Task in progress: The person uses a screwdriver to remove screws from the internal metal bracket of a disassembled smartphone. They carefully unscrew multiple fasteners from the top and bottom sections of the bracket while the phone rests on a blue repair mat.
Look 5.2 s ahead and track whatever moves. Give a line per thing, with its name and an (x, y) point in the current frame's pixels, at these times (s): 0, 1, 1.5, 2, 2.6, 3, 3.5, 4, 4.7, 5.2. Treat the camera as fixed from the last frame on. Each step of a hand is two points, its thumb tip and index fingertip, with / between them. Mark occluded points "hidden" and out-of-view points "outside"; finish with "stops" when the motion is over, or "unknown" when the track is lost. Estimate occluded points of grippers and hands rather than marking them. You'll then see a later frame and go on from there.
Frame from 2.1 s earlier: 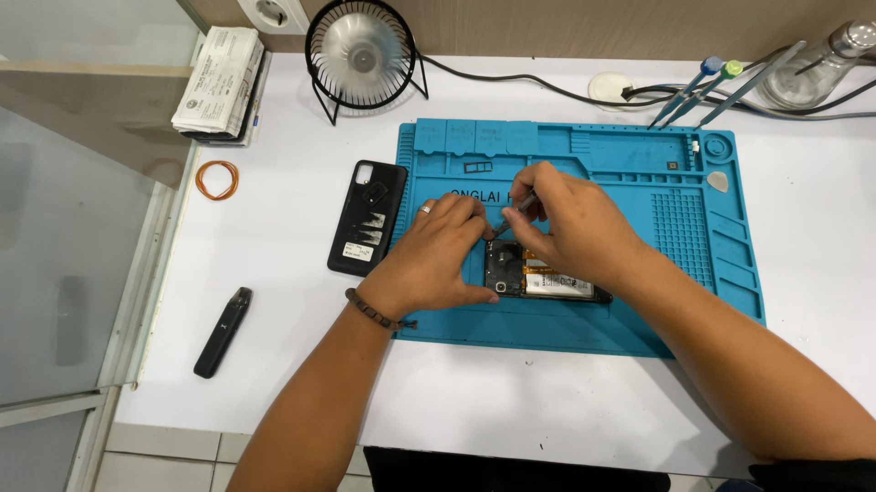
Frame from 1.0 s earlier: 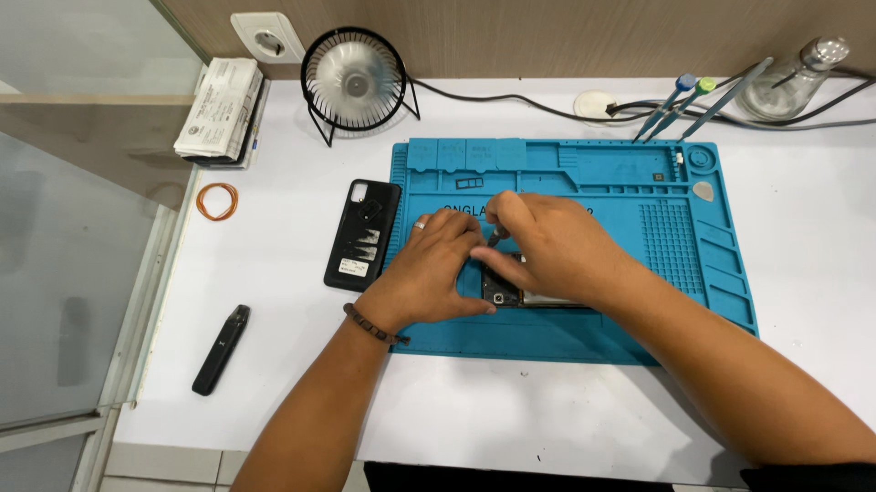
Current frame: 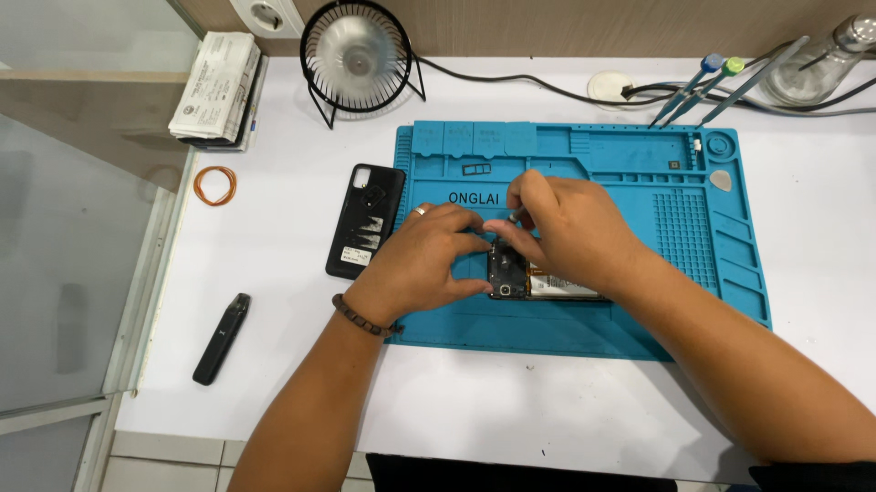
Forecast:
grey metal precision screwdriver: (516, 216) (517, 215) (517, 216) (515, 221) (513, 220) (512, 219) (514, 218) (533, 205) (681, 226) (678, 225)
left hand: (484, 286)/(485, 250) (480, 266)/(492, 247) (458, 252)/(484, 242) (482, 271)/(473, 258) (485, 277)/(483, 251) (482, 275)/(482, 249) (483, 259)/(486, 241) (490, 239)/(486, 241) (533, 170)/(519, 188) (512, 178)/(511, 194)
right hand: (498, 224)/(517, 203) (511, 222)/(514, 207) (510, 222)/(513, 208) (507, 222)/(513, 209) (509, 233)/(510, 214) (509, 233)/(508, 209) (508, 225)/(510, 205) (525, 216)/(532, 192) (668, 224)/(708, 207) (666, 224)/(704, 205)

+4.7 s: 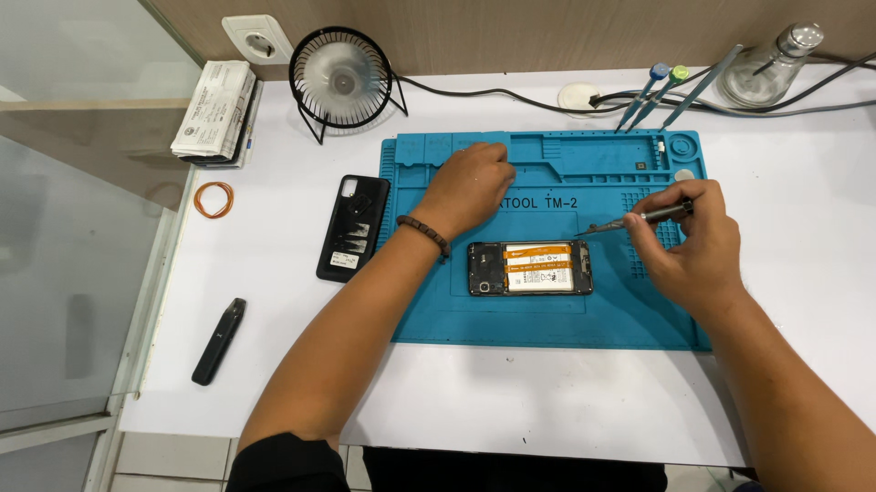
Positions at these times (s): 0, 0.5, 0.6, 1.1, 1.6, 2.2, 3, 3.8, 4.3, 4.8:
grey metal precision screwdriver: (641, 219) (638, 218) (630, 219) (498, 226) (501, 222) (493, 232) (498, 227) (491, 232) (497, 227) (496, 227)
left hand: (508, 175)/(496, 192) (488, 182)/(488, 197) (493, 188)/(494, 190) (471, 301)/(478, 225) (476, 295)/(482, 228) (480, 292)/(484, 228) (470, 256)/(441, 256) (463, 256)/(459, 226) (431, 280)/(430, 187) (451, 228)/(448, 232)
right hand: (630, 217)/(663, 200) (627, 218)/(659, 198) (619, 221)/(649, 201) (489, 234)/(492, 216) (491, 229)/(496, 212) (477, 230)/(485, 218) (484, 234)/(494, 216) (484, 239)/(488, 224) (485, 237)/(491, 217) (480, 234)/(490, 216)

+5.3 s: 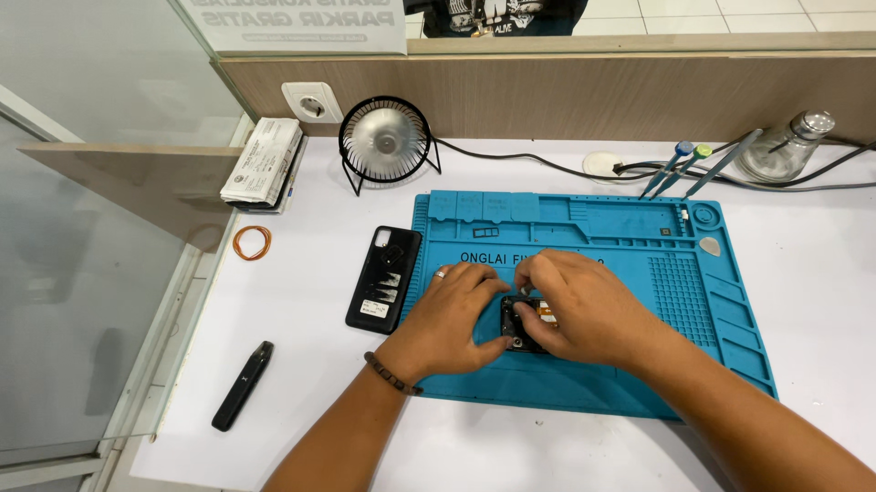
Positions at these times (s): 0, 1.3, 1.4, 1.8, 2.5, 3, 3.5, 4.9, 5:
grey metal precision screwdriver: (526, 290) (528, 289) (527, 288) (530, 288) (527, 289) (528, 286) (533, 286) (664, 305) (661, 304)
left hand: (506, 341)/(508, 291) (511, 345)/(502, 309) (511, 346)/(501, 311) (507, 344)/(502, 312) (505, 344)/(503, 311) (506, 344)/(500, 310) (505, 322)/(505, 303) (537, 233)/(534, 237) (535, 234)/(536, 236)
right hand: (523, 300)/(525, 288) (520, 290)/(525, 278) (528, 298)/(528, 281) (523, 291)/(530, 277) (527, 298)/(526, 278) (529, 297)/(527, 276) (533, 294)/(531, 274) (650, 314)/(683, 297) (649, 313)/(684, 296)

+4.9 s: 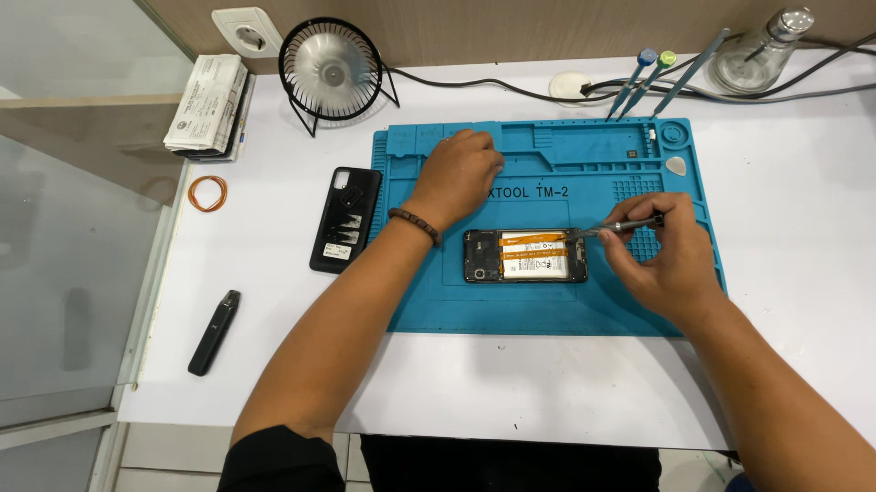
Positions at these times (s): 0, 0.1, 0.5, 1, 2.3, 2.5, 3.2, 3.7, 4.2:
grey metal precision screwdriver: (619, 227) (616, 225) (617, 223) (513, 226) (485, 231) (488, 228) (484, 233) stops
opened smartphone with exposed battery: (526, 256) (526, 256) (526, 256) (516, 255) stops
left hand: (499, 164)/(497, 169) (497, 165)/(499, 168) (495, 174)/(504, 168) (468, 291)/(468, 217) (458, 284)/(458, 230) (458, 284)/(458, 230) (454, 265)/(458, 231) stops
right hand: (605, 237)/(636, 217) (604, 236)/(638, 216) (603, 231)/(636, 212) (498, 240)/(514, 215) (480, 236)/(481, 223) (480, 231)/(484, 218) (478, 250)/(480, 227) (472, 249)/(482, 228) (464, 245)/(481, 228)

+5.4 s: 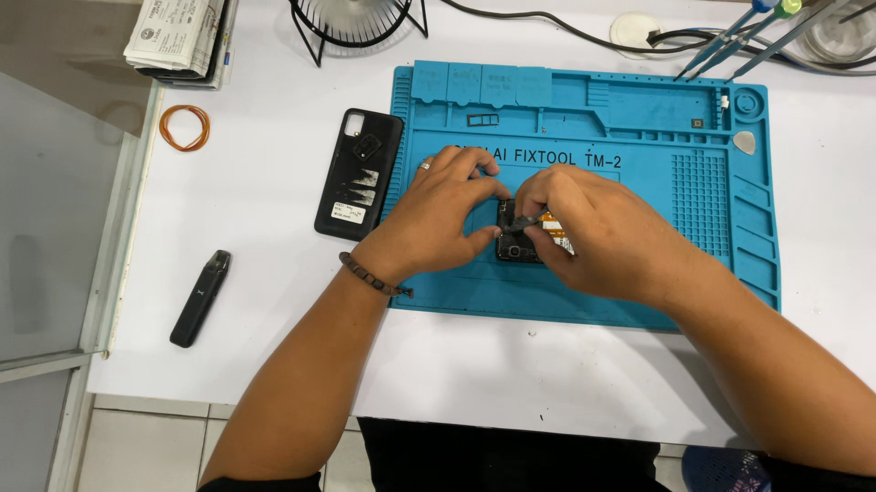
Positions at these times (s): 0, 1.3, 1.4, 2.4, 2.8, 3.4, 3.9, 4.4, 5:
grey metal precision screwdriver: (528, 221) (685, 195) (700, 211) (702, 200) (704, 202) (604, 224) (560, 197) (552, 205) (535, 212)
opened smartphone with exposed battery: (556, 234) (568, 234) (568, 234) (568, 234) (568, 234) (569, 233) (567, 217) (566, 221) (578, 212)
left hand: (493, 234)/(501, 203) (498, 176)/(484, 193) (516, 173)/(506, 182) (543, 126)/(531, 144) (549, 141)/(555, 139) (513, 263)/(541, 183) (518, 242)/(536, 172) (521, 246)/(539, 180) (514, 242)/(539, 180)
right hand: (530, 225)/(534, 209) (663, 206)/(725, 186) (683, 217)/(744, 203) (687, 207)/(732, 190) (691, 208)/(739, 192) (592, 220)/(620, 207) (540, 204)/(553, 187) (539, 209)/(547, 193) (524, 223)/(541, 219)

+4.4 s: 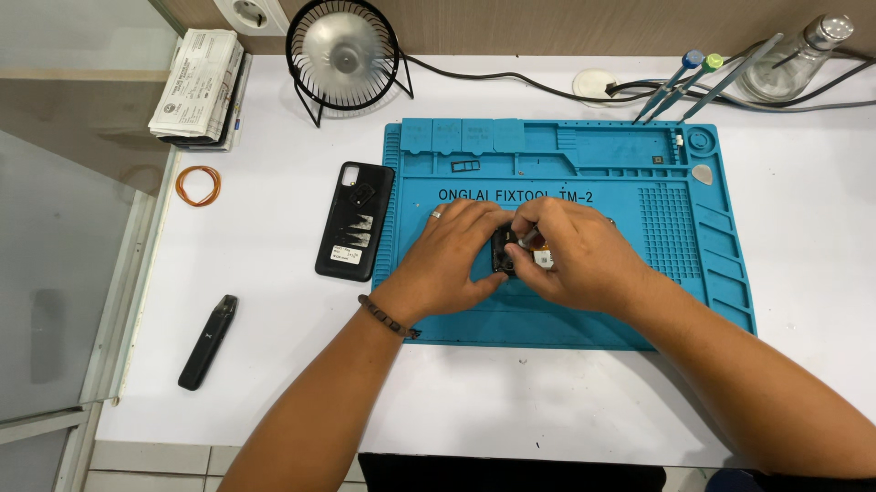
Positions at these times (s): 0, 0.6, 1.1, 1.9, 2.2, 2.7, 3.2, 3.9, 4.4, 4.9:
grey metal precision screwdriver: (527, 239) (511, 246) (515, 246) (512, 251) (514, 249) (519, 247) (517, 245) (518, 255) (519, 249) (521, 245)
left hand: (504, 278)/(515, 217) (497, 274)/(515, 217) (493, 272)/(515, 218) (494, 274)/(513, 218) (493, 275)/(512, 217) (497, 272)/(512, 217) (496, 275)/(511, 218) (495, 277)/(495, 248) (500, 279)/(495, 269) (498, 278)/(495, 266)
right hand: (516, 243)/(520, 228) (503, 257)/(517, 252) (498, 262)/(516, 242) (509, 261)/(519, 257) (503, 266)/(519, 247) (503, 259)/(521, 242) (504, 254)/(522, 244) (511, 261)/(522, 258) (513, 260)/(524, 253) (515, 252)/(521, 243)

